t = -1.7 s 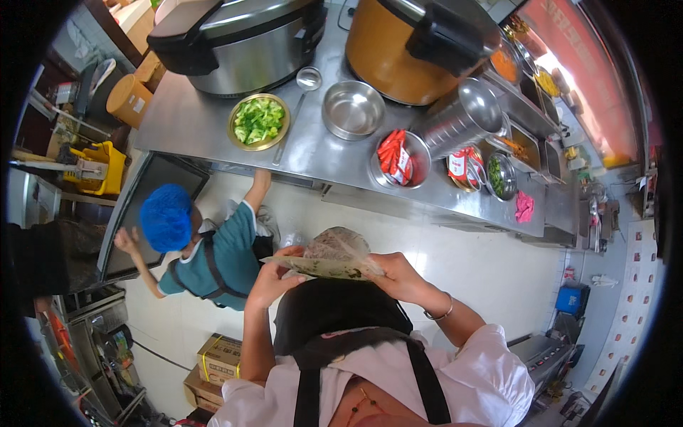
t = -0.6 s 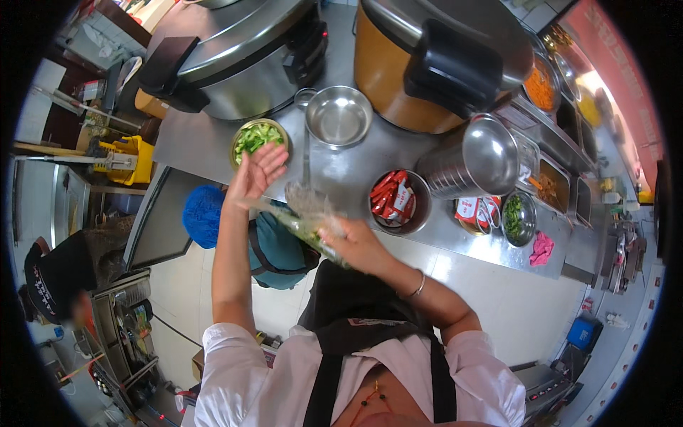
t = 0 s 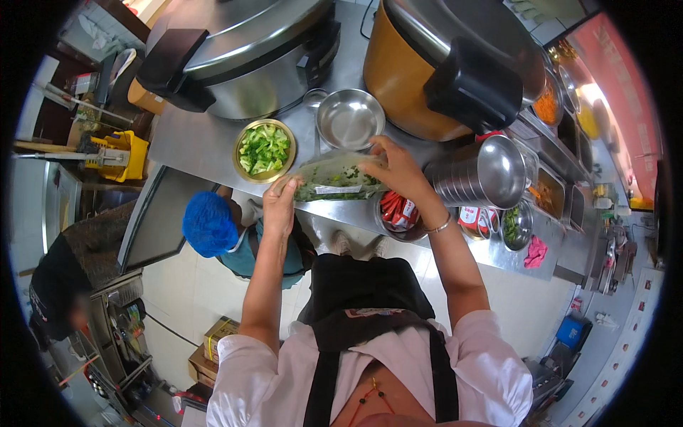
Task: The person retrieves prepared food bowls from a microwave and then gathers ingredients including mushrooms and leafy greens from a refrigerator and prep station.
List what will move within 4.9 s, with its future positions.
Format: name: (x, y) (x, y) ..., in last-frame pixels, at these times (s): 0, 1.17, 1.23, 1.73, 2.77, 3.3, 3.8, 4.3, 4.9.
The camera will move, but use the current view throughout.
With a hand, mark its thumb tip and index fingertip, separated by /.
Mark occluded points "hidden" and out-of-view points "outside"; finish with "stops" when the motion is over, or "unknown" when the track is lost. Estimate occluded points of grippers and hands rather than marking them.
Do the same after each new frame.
labelled plastic bag of chopped greens: (333, 181) (301, 188) (307, 187) (353, 152) (462, 284) (478, 268) (505, 270) (506, 275) (495, 241)
clear zip bag of sliced mushrooms: (326, 162) (304, 153) (302, 144) (321, 109) (342, 175) (339, 165) (414, 192) stops
left hand: (293, 181)/(297, 175) (256, 160)/(256, 157) (256, 148)/(259, 145) (232, 125)/(233, 125) (304, 166)/(308, 164) (291, 174)/(281, 165) (289, 194)/(273, 185) (481, 288)/(487, 267) (484, 277)/(479, 272)
right hand: (363, 168)/(373, 141) (340, 175)/(338, 169) (350, 174)/(347, 167) (387, 143)/(385, 147) (499, 306)/(495, 287) (509, 295)/(509, 281) (534, 284)/(533, 273) (565, 273)/(560, 260) (514, 268)/(507, 258)

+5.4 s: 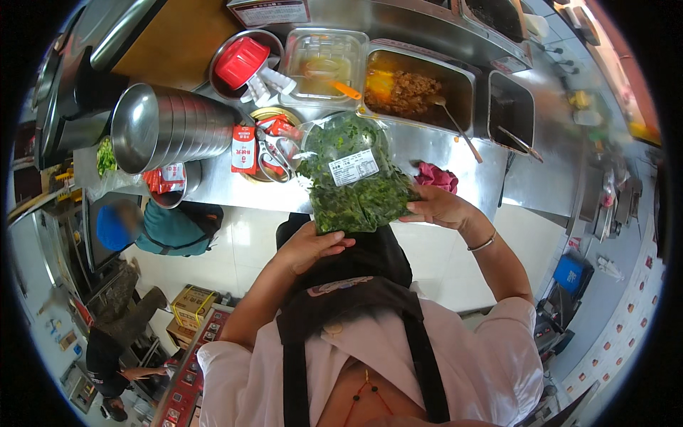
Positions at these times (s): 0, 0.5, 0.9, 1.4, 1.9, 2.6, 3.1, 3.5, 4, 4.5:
labelled plastic bag of chopped greens: (354, 176) (358, 178) (356, 182) (361, 174) (368, 186) (367, 197) (370, 211) (371, 224) (373, 223) (372, 218)
left hand: (343, 235)/(342, 222) (337, 233)/(338, 225) (320, 224)/(304, 209) (303, 216)/(304, 187) (312, 226)/(324, 192) (318, 242)/(311, 208) (326, 194)/(318, 188) (341, 198)/(325, 175) (341, 203)/(323, 186) (334, 204)/(322, 191)
right hand: (408, 205)/(394, 190) (414, 193)/(412, 183) (414, 178)/(414, 155) (423, 167)/(416, 137) (426, 169)/(414, 139) (436, 176)/(422, 163) (392, 173)/(397, 157) (369, 183)/(358, 161) (362, 175)/(355, 147) (386, 166)/(383, 135)

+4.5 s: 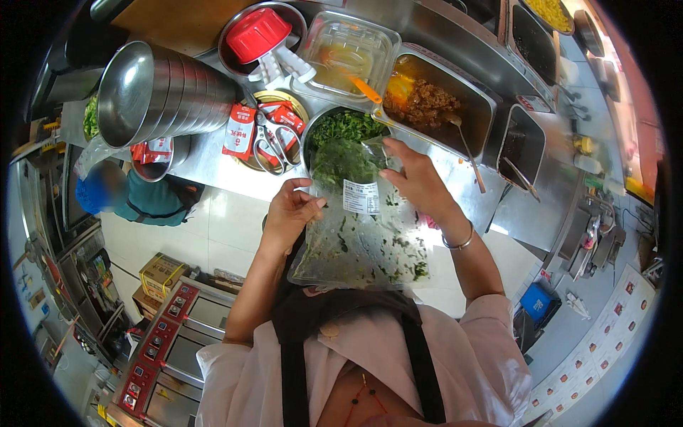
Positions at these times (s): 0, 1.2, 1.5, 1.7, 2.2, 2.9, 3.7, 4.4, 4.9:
labelled plastic bag of chopped greens: (360, 222) (362, 199) (372, 209) (374, 210) (361, 198) (375, 204) (383, 236) (63, 299) (35, 233)
left hand: (322, 200)/(311, 184) (331, 158)/(339, 165) (339, 180)/(345, 184) (337, 183)/(340, 188) (337, 153)/(341, 153) (352, 171)/(352, 166) (343, 219)/(336, 174) (130, 234)/(124, 231) (97, 209)/(92, 203)
right hand: (384, 171)/(387, 138) (375, 148)/(368, 133) (393, 157)/(386, 144) (392, 158)/(383, 147) (382, 149)/(373, 139) (406, 162)/(397, 148) (449, 200)/(440, 186) (150, 229)/(138, 192) (97, 192)/(85, 188)

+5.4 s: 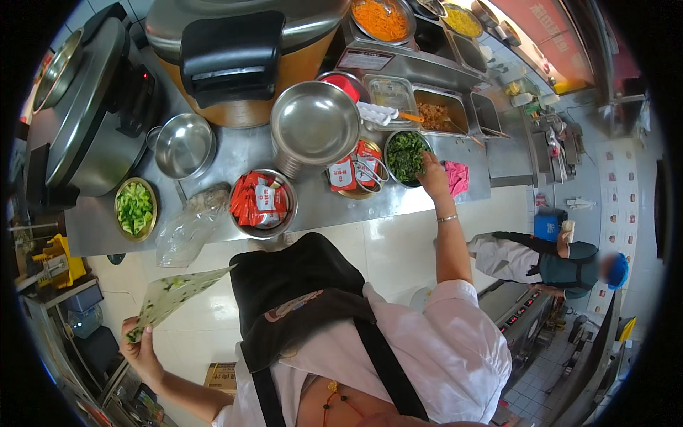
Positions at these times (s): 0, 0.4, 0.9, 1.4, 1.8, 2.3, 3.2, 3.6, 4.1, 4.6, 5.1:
labelled plastic bag of chopped greens: (176, 294) (118, 311) (103, 233) (95, 226) stops
clear zip bag of sliced mushrooms: (194, 222) (194, 222) (194, 222) (195, 210) (177, 206) (259, 305) (508, 190) (520, 179) (488, 172) (494, 141) (484, 156)
pink cleaning cloth: (456, 177) (456, 177) (456, 177) (456, 177) (456, 177) (456, 177) (448, 171) (484, 173) (530, 156) stops
left hand: (147, 327)/(144, 327) (109, 317)/(105, 314) (105, 206)/(100, 199) (195, 242)/(187, 206) (174, 205)/(178, 198) (161, 248)/(159, 244) (401, 219)/(401, 223) (463, 200)/(465, 199) (454, 169)/(454, 166) (448, 164)/(447, 157) (472, 183)/(470, 186)
right hand: (419, 172)/(423, 152) (455, 163)/(454, 158) (435, 206)/(435, 200) (311, 245)/(308, 226) (205, 197)/(203, 189) (247, 250)/(241, 207) (430, 186)/(441, 174) (473, 183)/(476, 173) (488, 191)/(488, 187) (489, 158)/(487, 163) (478, 190)/(478, 191)

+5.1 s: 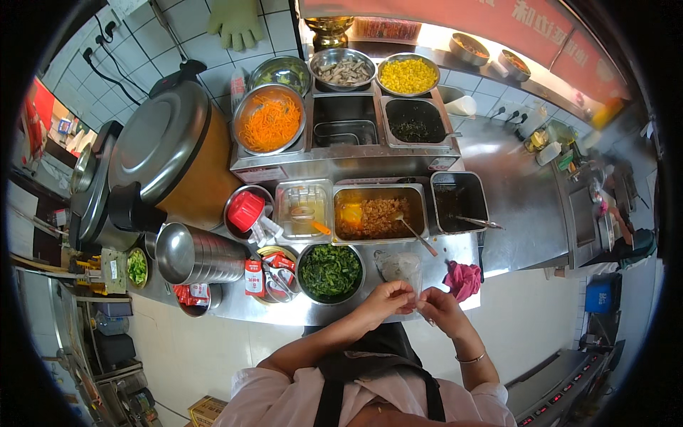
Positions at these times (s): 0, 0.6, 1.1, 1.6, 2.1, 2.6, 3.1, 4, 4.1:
clear zip bag of sliced mushrooms: (398, 273) (397, 268) (397, 267) (401, 278) (400, 268) (417, 281) (386, 272) (296, 338) (283, 337)
left hand: (413, 295)/(415, 297) (420, 291)/(423, 293) (418, 295)/(421, 296) (411, 307)/(413, 308) (404, 293)/(404, 290) (402, 268)/(400, 266) (421, 289)/(424, 287) (289, 373)/(269, 341) (286, 375)/(263, 340)
right hand: (418, 304)/(420, 306) (422, 297)/(425, 299) (426, 296)/(428, 294) (427, 301)/(428, 300) (423, 305)/(423, 284) (458, 281)/(449, 287) (398, 304)/(402, 283) (309, 344)/(302, 337) (293, 343)/(286, 336)

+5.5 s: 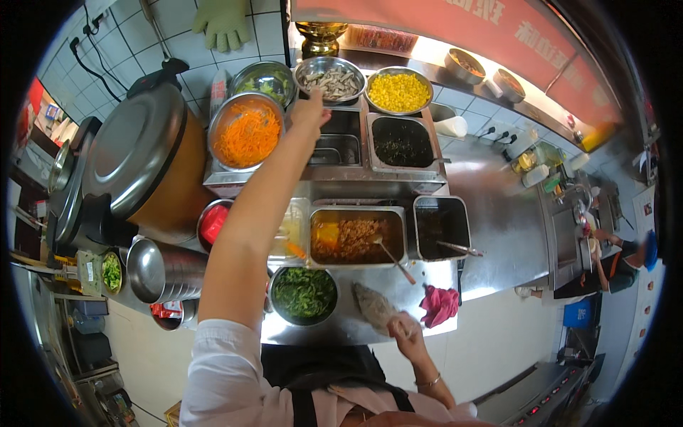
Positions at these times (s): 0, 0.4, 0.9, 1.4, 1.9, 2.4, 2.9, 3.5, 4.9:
clear zip bag of sliced mushrooms: (380, 310) (382, 337) (447, 352) (447, 345) (446, 338) (452, 329) (447, 336) (440, 350) (417, 331)
steel bowl of sliced mushrooms: (329, 81) (317, 73) (382, 311) (367, 295) (375, 296) stops
small carrot shred: hidden hidden (366, 339) hidden hidden hidden (398, 131) hidden hidden
left hand: (319, 87)/(319, 100) (294, 87)/(295, 95) (338, 311)/(341, 317) (338, 308)/(343, 316) (375, 316)/(368, 310) (365, 320)/(367, 316) (386, 128)/(385, 126) (231, 119)/(236, 112) (363, 335)/(383, 309)
right hand: (391, 325)/(390, 325) (394, 349)/(391, 347) (497, 349)/(485, 352) (491, 340)/(482, 342) (481, 330)/(473, 337) (484, 321)/(477, 325) (486, 335)/(478, 340) (485, 353)/(479, 352) (439, 318)/(435, 321)

